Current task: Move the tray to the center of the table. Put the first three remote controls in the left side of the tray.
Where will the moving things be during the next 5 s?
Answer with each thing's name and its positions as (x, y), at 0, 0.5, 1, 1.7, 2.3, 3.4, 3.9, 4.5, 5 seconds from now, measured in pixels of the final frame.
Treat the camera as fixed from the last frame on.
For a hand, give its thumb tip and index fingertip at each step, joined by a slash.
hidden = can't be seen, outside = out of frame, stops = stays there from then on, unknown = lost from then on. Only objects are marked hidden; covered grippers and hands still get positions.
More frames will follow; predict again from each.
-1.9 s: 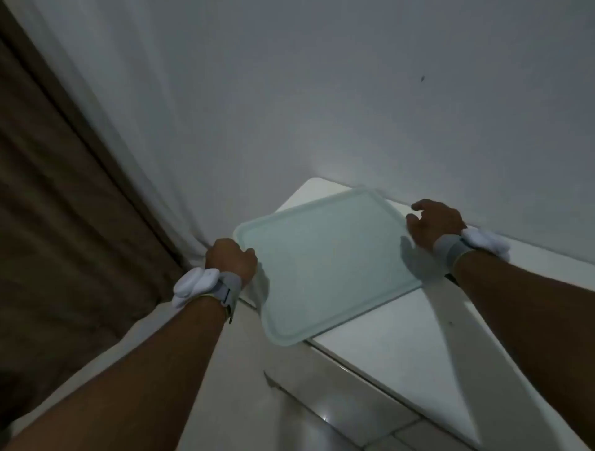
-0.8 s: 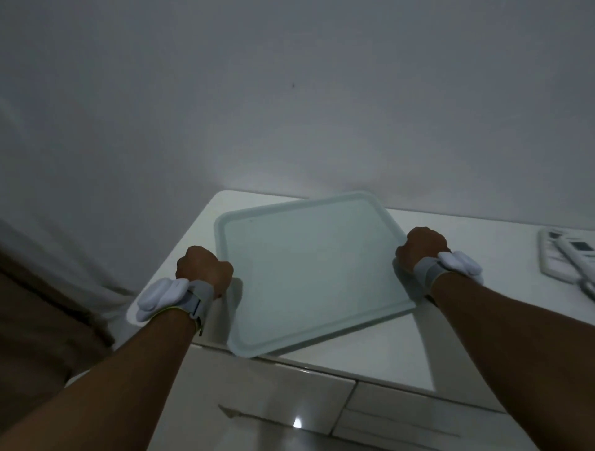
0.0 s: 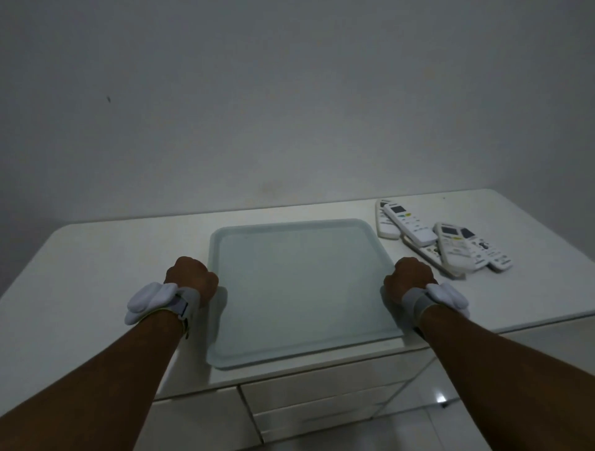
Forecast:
pale green tray: (300, 289) (311, 281) stops
white remote with colored buttons: (409, 224) (409, 224) (409, 224) (411, 226) (328, 210) (233, 259) stops
off-white remote with colored buttons: (386, 220) (386, 220) (386, 220) (386, 220) (382, 220) (312, 227) (274, 252) (257, 253) (258, 252)
left hand: (209, 281)/(212, 284) (250, 235)/(242, 242) (386, 200)/(369, 206) (419, 219)/(417, 217) (342, 209)/(331, 209) (244, 264)/(229, 260) (229, 241)/(211, 248) (200, 245)/(199, 247) (334, 214)/(333, 220)
right hand: (395, 275)/(399, 275) (407, 234)/(412, 229) (461, 201)/(457, 195) (455, 197)/(448, 192) (370, 211)/(391, 205) (295, 227)/(314, 211) (258, 254)/(273, 238) (246, 244)/(260, 233) (398, 202)/(403, 199)

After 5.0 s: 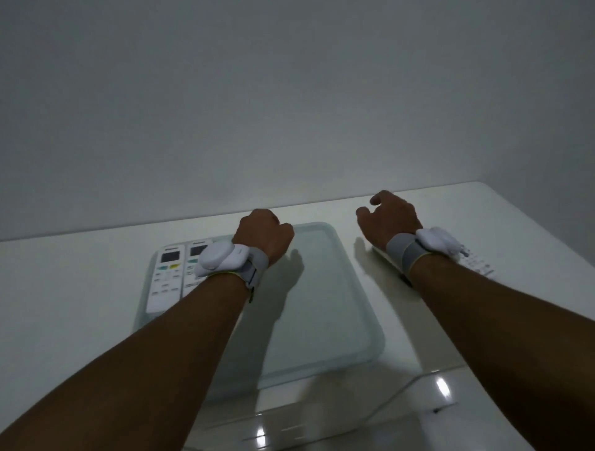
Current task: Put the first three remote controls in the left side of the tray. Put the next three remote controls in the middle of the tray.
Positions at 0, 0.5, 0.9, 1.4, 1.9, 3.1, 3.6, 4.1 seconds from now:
cream remote with colored buttons: (428, 258) (432, 260) (420, 246) (302, 239) (241, 265) (228, 268) stops
white remote with dark buttons: (403, 264) (403, 264) (403, 264) (395, 260) (371, 244) (263, 268) (254, 261) (256, 258)
left hand: (284, 225)/(283, 232) (448, 251)/(426, 254) (441, 253)/(422, 254) (319, 244)/(301, 246) (258, 267)/(240, 277) (195, 246)/(189, 250) (181, 258)/(182, 252) (326, 227)/(315, 233)
right hand: (361, 207)/(369, 202) (481, 231)/(479, 227) (487, 241)/(485, 234) (394, 265)/(396, 246) (360, 256)/(371, 233) (248, 270)/(259, 250) (250, 251)/(255, 243) (409, 210)/(411, 201)

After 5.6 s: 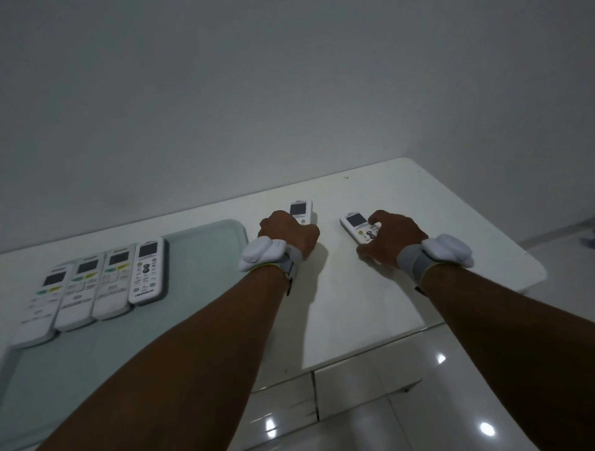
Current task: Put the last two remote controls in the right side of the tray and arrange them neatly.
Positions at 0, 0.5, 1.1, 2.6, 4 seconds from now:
pale green tray: (135, 321) (135, 321) (135, 321) (138, 317) (206, 269)
yellow-stained remote with dark buttons: (300, 223) (183, 247) (178, 266) stops
white remote with dark buttons: (366, 234) (305, 213) (240, 225) (203, 253) (203, 253)
left hand: (310, 228)/(298, 234) (197, 254)/(186, 261) (184, 270)/(181, 260) (20, 306)/(15, 295) (108, 289)/(93, 289)
right hand: (356, 247)/(368, 221) (291, 225)/(303, 202) (226, 239)/(238, 214) (220, 248)/(233, 230) (285, 229)/(290, 218)

